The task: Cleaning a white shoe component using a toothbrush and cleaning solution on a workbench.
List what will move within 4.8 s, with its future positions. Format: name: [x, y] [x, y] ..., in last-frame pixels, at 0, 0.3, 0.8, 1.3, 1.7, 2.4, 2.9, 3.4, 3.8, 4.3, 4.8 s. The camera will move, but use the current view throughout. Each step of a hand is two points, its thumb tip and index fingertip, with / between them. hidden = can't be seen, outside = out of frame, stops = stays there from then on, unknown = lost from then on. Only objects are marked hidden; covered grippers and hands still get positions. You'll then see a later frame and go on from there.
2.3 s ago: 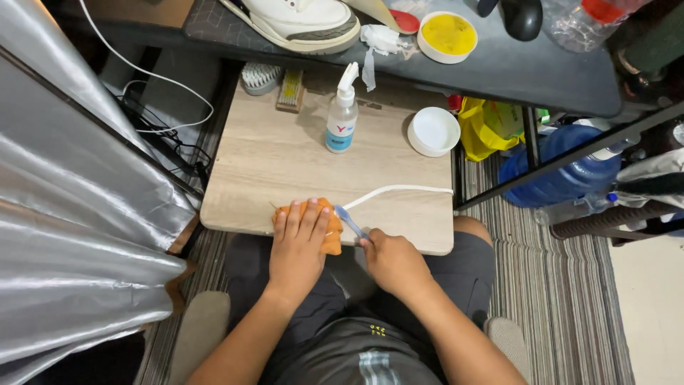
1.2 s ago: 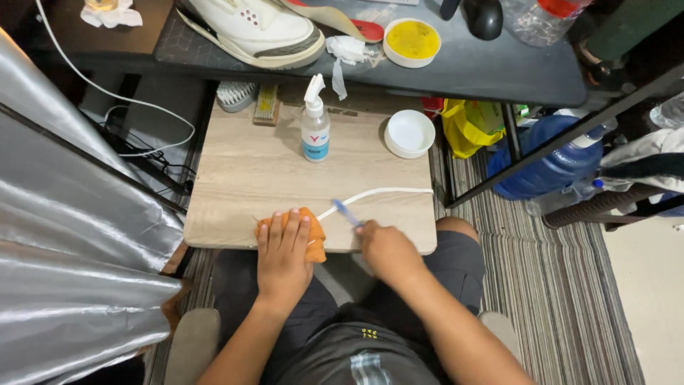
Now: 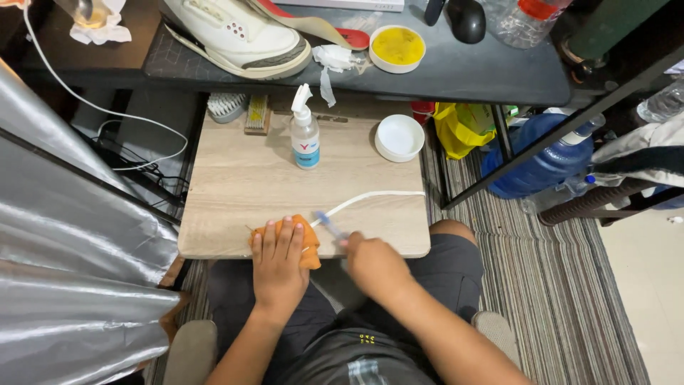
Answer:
blue toothbrush: [333, 229] [344, 222] [328, 234] [370, 208] [326, 237] [324, 238] [374, 207] [343, 225] [353, 215] [365, 214] [326, 239]
right hand: [351, 247]/[360, 253] [358, 239]/[368, 246] [345, 248]/[356, 254] [379, 223]/[389, 231] [341, 249]/[351, 251] [337, 253]/[346, 255] [382, 224]/[391, 231] [355, 241]/[365, 245] [364, 231]/[375, 238] [373, 227]/[385, 238] [339, 252]/[352, 255]

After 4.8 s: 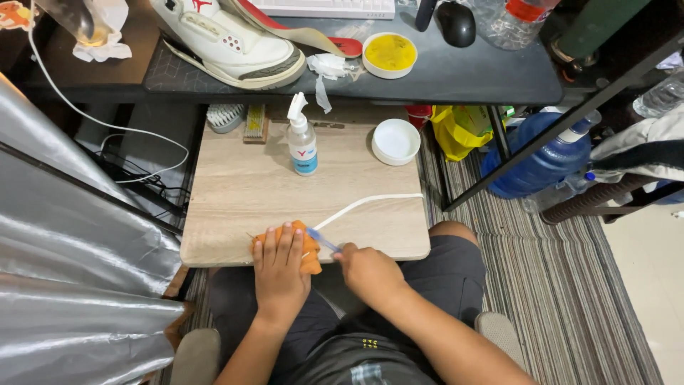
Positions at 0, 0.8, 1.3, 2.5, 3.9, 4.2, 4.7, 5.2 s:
blue toothbrush: [326, 243] [353, 231] [353, 233] [367, 216] [365, 213] [366, 215] [343, 230] [370, 210]
left hand: [300, 265]/[300, 231] [312, 268]/[309, 233] [313, 264]/[312, 232] [315, 273]/[311, 233] [310, 251]/[310, 230] [312, 248]/[310, 225] [306, 253]/[312, 229] [303, 255]/[310, 228]
right hand: [339, 255]/[352, 258] [368, 244]/[379, 250] [369, 251]/[380, 255] [380, 232]/[392, 236] [378, 232]/[387, 233] [378, 231]/[388, 232] [358, 243]/[367, 242] [380, 226]/[391, 232]

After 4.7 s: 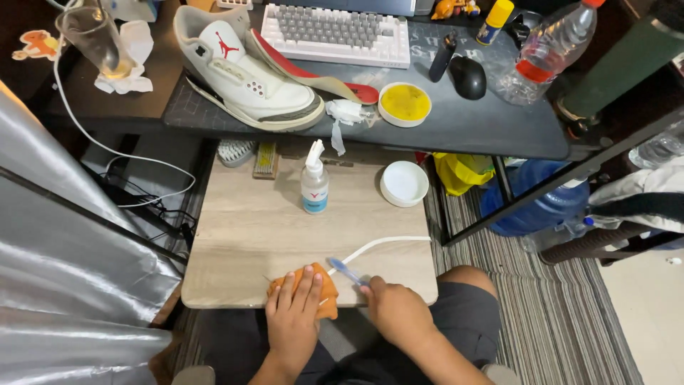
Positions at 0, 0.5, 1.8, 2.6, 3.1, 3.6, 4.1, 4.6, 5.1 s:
blue toothbrush: [351, 275] [379, 256] [382, 250] [380, 252] [362, 270] [352, 282] [367, 266] [370, 264] [346, 289]
right hand: [366, 290]/[375, 289] [388, 274]/[399, 279] [392, 267]/[403, 273] [388, 269]/[400, 276] [375, 286]/[386, 290] [363, 300]/[373, 303] [378, 282]/[388, 288] [381, 280]/[391, 285] [361, 302]/[371, 304]

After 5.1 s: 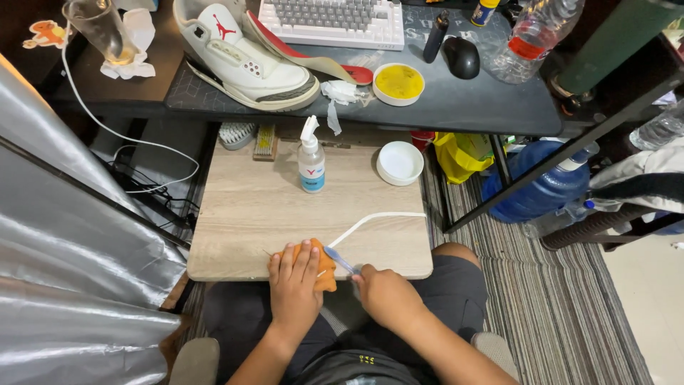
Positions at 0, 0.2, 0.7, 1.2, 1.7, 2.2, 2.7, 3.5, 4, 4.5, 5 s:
blue toothbrush: [344, 264] [358, 250] [343, 266] [376, 234] [371, 237] [347, 258] [373, 236] [363, 242] [375, 236] [355, 253] [345, 259]
right hand: [358, 276]/[368, 278] [371, 263]/[378, 267] [357, 276]/[369, 277] [384, 251]/[396, 258] [382, 252]/[395, 260] [359, 272]/[369, 274] [381, 252]/[392, 258] [374, 255]/[386, 263] [386, 250]/[397, 260] [367, 269]/[377, 274] [357, 274]/[367, 277]

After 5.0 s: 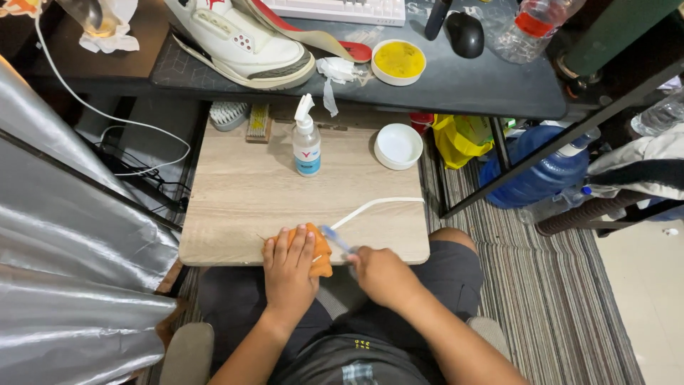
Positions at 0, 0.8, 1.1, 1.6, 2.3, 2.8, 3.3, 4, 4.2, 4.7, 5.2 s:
blue toothbrush: [341, 244] [341, 244] [359, 231] [343, 242] [340, 245] [361, 227] [372, 220] [363, 228] [374, 217] [359, 231] [348, 238]
right hand: [353, 259]/[363, 262] [352, 257]/[361, 264] [369, 246]/[382, 254] [354, 258]/[367, 260] [351, 256]/[365, 266] [370, 242]/[387, 252] [381, 234]/[394, 246] [372, 241]/[388, 251] [381, 231]/[392, 241] [369, 244]/[383, 252] [361, 250]/[375, 254]

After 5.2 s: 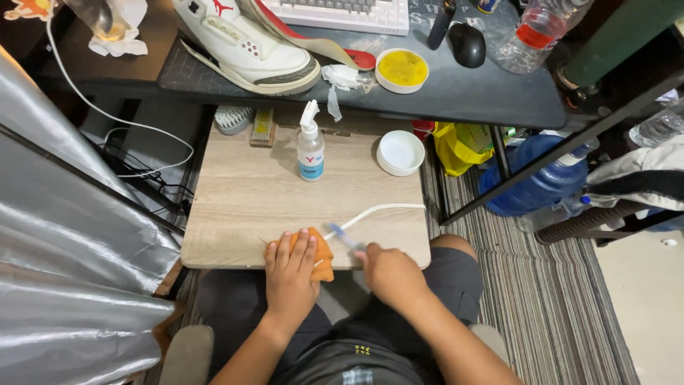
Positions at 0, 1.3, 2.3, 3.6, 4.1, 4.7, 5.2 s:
blue toothbrush: [348, 242] [377, 223] [347, 246] [341, 249] [365, 232] [371, 227] [375, 229]
right hand: [361, 254]/[375, 258] [384, 236]/[396, 245] [360, 256]/[371, 259] [354, 263]/[365, 269] [372, 249]/[383, 256] [378, 243]/[389, 253] [381, 244]/[393, 253]

